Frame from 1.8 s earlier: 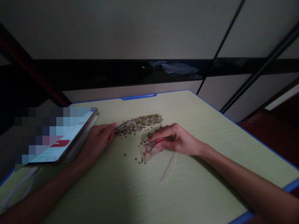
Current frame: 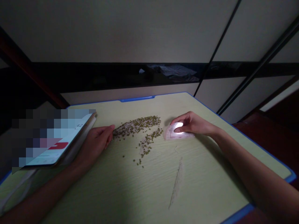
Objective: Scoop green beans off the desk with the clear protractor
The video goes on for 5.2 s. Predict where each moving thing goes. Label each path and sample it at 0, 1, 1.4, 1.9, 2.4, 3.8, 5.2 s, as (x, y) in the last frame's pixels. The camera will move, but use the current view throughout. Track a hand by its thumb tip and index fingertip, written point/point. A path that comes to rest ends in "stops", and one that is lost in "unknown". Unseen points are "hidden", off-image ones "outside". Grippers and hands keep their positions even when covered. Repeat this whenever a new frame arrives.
clear plastic protractor: (178, 131) (175, 166) (178, 191) (156, 181) (177, 215) (199, 181) outside
small batch of white rice grains: (177, 183) (173, 185) (182, 200) (184, 207) (185, 220) outside outside
right hand: (175, 133)/(169, 128) (178, 169)/(172, 159) (182, 191)/(174, 176) (160, 182)/(151, 171) (178, 215)/(165, 200) (204, 187)/(191, 171) outside/(180, 203)

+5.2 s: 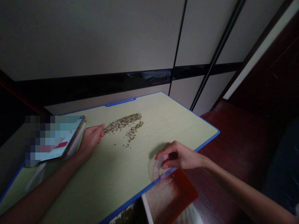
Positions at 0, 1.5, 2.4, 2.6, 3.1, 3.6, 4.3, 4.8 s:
clear plastic protractor: (162, 168) (147, 116) (147, 118) (147, 119) (147, 120) (146, 121) (144, 124) (147, 122)
right hand: (162, 170)/(154, 162) (147, 116)/(147, 114) (147, 118)/(146, 117) (147, 119)/(146, 117) (146, 120)/(145, 118) (146, 121)/(145, 119) (144, 125)/(143, 123) (147, 121)/(146, 121)

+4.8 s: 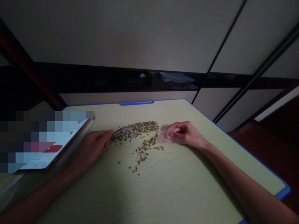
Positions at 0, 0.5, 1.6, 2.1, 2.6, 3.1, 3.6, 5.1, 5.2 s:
clear plastic protractor: (167, 136) (166, 136) (163, 138) (162, 139) (164, 136) (162, 135) (161, 137) (160, 135) (160, 135)
right hand: (168, 136)/(166, 134) (167, 137)/(165, 134) (165, 138)/(162, 136) (163, 139)/(161, 136) (165, 137)/(163, 134) (164, 136)/(163, 133) (163, 138)/(160, 135) (161, 136)/(158, 131) (162, 136)/(159, 132)

